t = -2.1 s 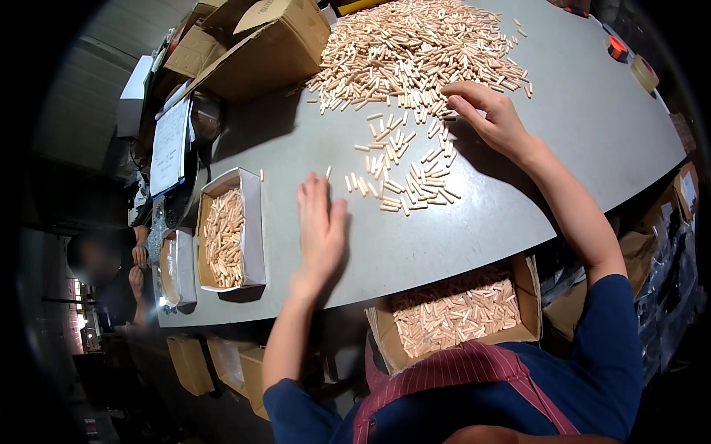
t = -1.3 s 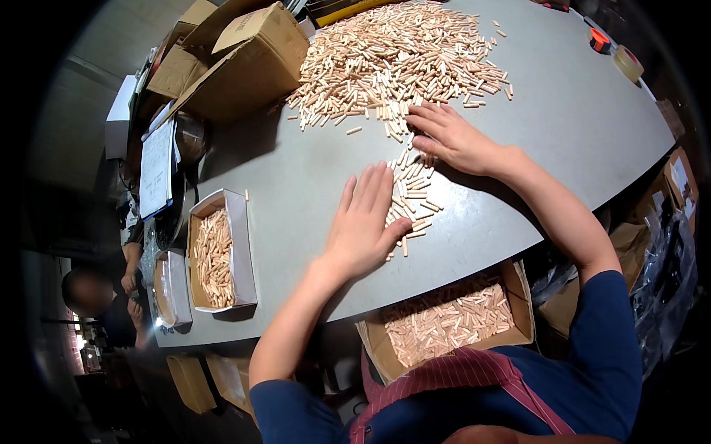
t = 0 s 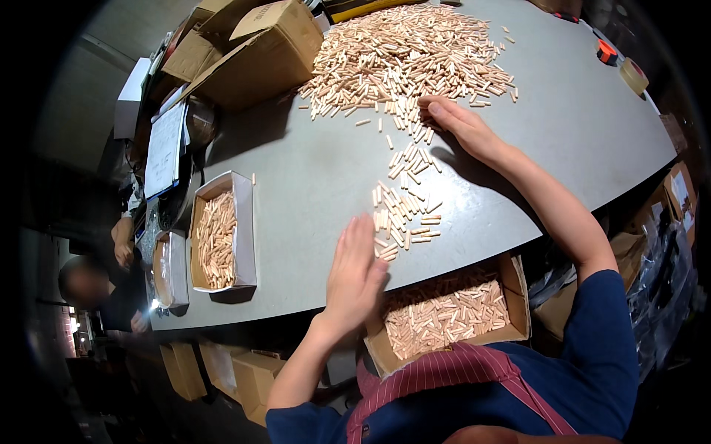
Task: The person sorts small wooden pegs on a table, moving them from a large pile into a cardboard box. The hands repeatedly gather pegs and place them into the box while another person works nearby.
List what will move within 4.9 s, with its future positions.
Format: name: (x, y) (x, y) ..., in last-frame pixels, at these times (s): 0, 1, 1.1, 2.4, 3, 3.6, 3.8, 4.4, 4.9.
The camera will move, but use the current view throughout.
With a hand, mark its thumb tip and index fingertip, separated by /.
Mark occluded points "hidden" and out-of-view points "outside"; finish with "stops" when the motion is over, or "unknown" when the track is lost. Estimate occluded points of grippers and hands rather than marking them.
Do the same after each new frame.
bunch of small wooden pegs: (404, 213) (411, 220) (412, 221) (413, 228) (424, 238) (429, 223) (429, 223) (438, 258) (422, 254)
left hand: (379, 258)/(364, 219) (381, 207)/(396, 184) (376, 211)/(394, 189) (358, 216)/(361, 188) (384, 286)/(392, 251) (363, 222)/(369, 195) (401, 199)/(398, 168) (454, 233)/(465, 238) (349, 210)/(367, 201)
right hand: (431, 108)/(417, 105) (435, 103)/(420, 120) (434, 104)/(419, 121) (434, 101)/(419, 115) (433, 105)/(421, 120) (432, 103)/(422, 117) (437, 95)/(425, 107) (434, 97)/(430, 122) (437, 96)/(433, 120)

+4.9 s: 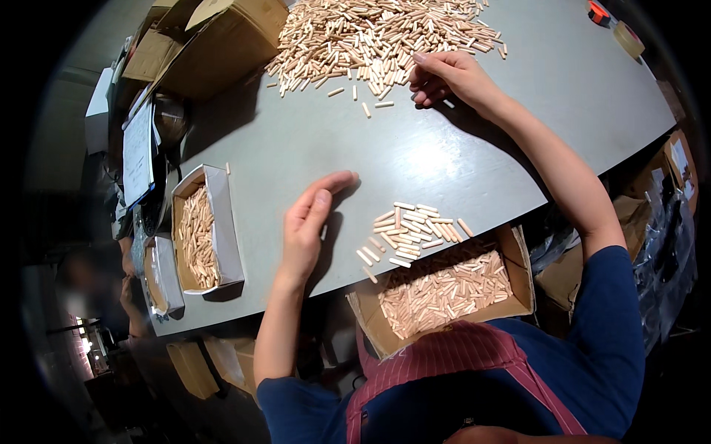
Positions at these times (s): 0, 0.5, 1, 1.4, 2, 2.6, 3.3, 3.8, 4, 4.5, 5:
bunch of small wooden pegs: (413, 231) (437, 227) hidden hidden hidden hidden hidden hidden hidden hidden hidden
bunch of small wooden pegs: hidden hidden hidden (382, 68) (385, 75) (399, 142) (369, 155) (372, 164) (374, 166) (406, 157) (407, 157)
left hand: (327, 191)/(347, 177) (428, 231)/(430, 185) (448, 289)/(463, 279) (326, 114)/(294, 95) (358, 62)/(360, 49) (378, 150)/(377, 117) (388, 228)/(346, 178) (395, 228)/(344, 160) (399, 220)/(350, 145) (409, 233)/(393, 164) (421, 225)/(393, 175)
right hand: (415, 56)/(413, 82) (416, 56)/(413, 81) (414, 60)/(413, 86) (432, 39)/(423, 42) (422, 50)/(415, 64) (389, 125)/(379, 103) (389, 182)/(367, 125) (396, 190)/(371, 128) (395, 187)/(367, 126) (411, 76)/(410, 56) (411, 73)/(408, 48)

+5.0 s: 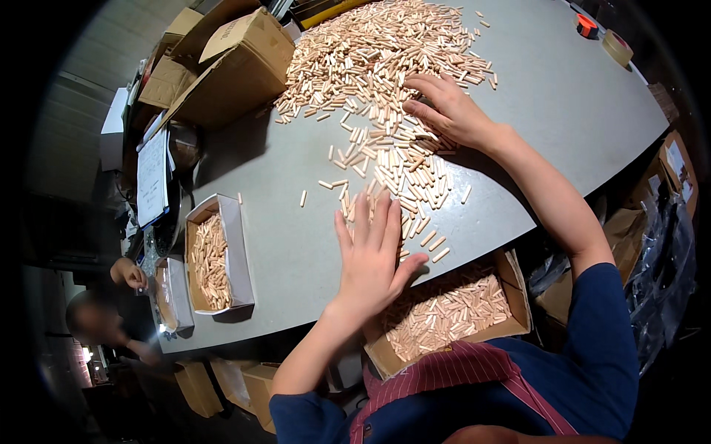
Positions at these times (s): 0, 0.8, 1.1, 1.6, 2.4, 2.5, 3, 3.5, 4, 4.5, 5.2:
bunch of small wooden pegs: (407, 189) (391, 206) (391, 206) (395, 205) (391, 205) (391, 205) (391, 205) (402, 209) (397, 223) (397, 223) (401, 217)
left hand: (420, 252)/(393, 207) (208, 252)/(202, 252) (265, 259)/(258, 248) (369, 227)/(362, 215) (353, 228)/(352, 221) (289, 230)/(282, 225) (310, 247)/(280, 220) (370, 220)/(357, 180) (328, 256)/(317, 226) (349, 298)/(364, 270) (422, 295)/(428, 261)
right hand: (408, 109)/(406, 84) (416, 106)/(413, 95) (421, 103)/(417, 93) (425, 100)/(418, 90) (426, 102)/(419, 91) (428, 98)/(420, 85) (430, 96)/(420, 79) (424, 94)/(417, 79) (423, 92)/(416, 79) (428, 101)/(420, 95) (430, 97)/(418, 88)

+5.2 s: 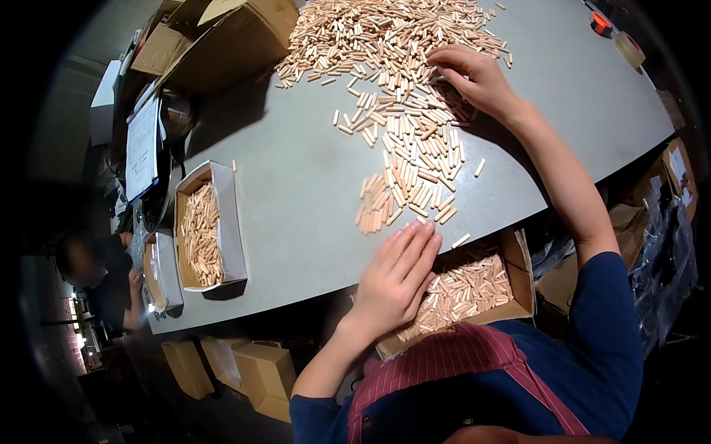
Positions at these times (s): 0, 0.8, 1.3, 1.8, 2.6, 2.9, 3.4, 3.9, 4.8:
bunch of small wooden pegs: (409, 189) (409, 183) (405, 179) (414, 176) (411, 184) (422, 164) (433, 156) (442, 171) (422, 181)
left hand: (429, 272)/(437, 236) (472, 259)/(459, 202) (389, 222)/(357, 176) (415, 276)/(394, 208) (388, 241)/(379, 191) (427, 270)/(440, 230) (433, 201)/(422, 143) (438, 218)/(424, 156) (346, 141)/(353, 127)
right hand: (443, 69)/(431, 59) (441, 64)/(432, 52) (437, 67)/(426, 55) (437, 69)/(426, 56) (436, 67)/(426, 52) (436, 67)/(427, 60) (435, 64)/(424, 47) (431, 71)/(422, 61) (441, 60)/(429, 43)

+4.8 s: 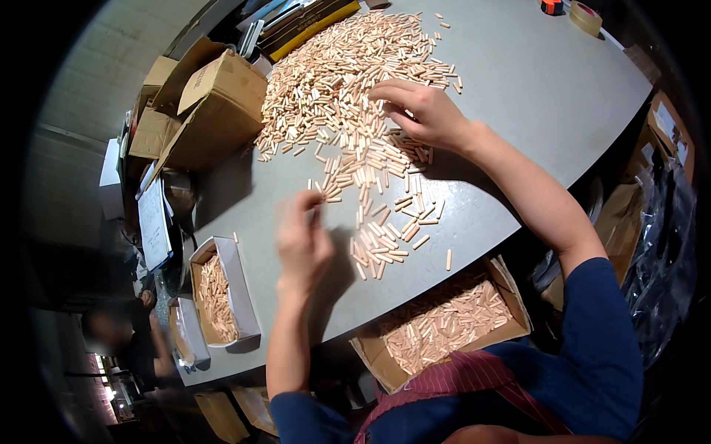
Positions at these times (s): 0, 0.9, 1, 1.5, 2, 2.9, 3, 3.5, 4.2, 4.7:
bunch of small wooden pegs: (391, 231) (393, 231) (397, 230) (396, 268) (396, 268) (425, 245) (433, 244) (447, 284) hidden hidden
left hand: (317, 210)/(320, 197) (386, 262)/(353, 205) (392, 259)/(366, 196) (361, 288)/(351, 244) (341, 267)/(314, 240) (436, 276)/(413, 207) (456, 266)/(439, 197) (434, 348)/(457, 306) (373, 192)/(375, 186) (232, 286)/(230, 272)
right hand: (388, 109)/(372, 97) (383, 114)/(368, 100) (383, 115)/(370, 101) (383, 115)/(369, 102) (383, 117)/(369, 108) (380, 119)/(365, 101) (380, 117)/(365, 96) (383, 116)/(372, 103) (399, 111)/(381, 102) (398, 119)/(384, 112)

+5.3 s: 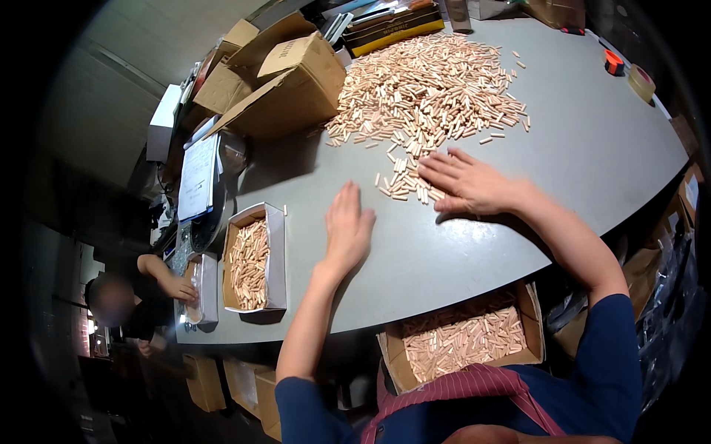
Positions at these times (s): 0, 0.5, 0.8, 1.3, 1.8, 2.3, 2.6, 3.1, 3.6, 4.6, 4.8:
bunch of small wooden pegs: (413, 180) (423, 211) (431, 233) (440, 239) (455, 232) (461, 237) (461, 237) (461, 237) (461, 237) (415, 246) (408, 246)
left hand: (365, 213)/(353, 186) (390, 199)/(388, 171) (395, 210)/(397, 182) (422, 265)/(416, 219) (449, 240)/(451, 234) (454, 241)/(456, 234) (441, 235)/(446, 226) (360, 219)/(364, 211) (339, 258)/(338, 240) (398, 281)/(404, 267) (396, 279)/(401, 266)
right hand: (437, 210)/(423, 167) (427, 275)/(398, 233) (456, 130)/(445, 134) (446, 144)/(434, 145) (444, 155)/(441, 152) (446, 159)/(445, 154) (447, 160)/(445, 156) (449, 155)/(442, 143) (454, 156)/(447, 148) (447, 238)/(446, 226) (453, 260)/(449, 247)

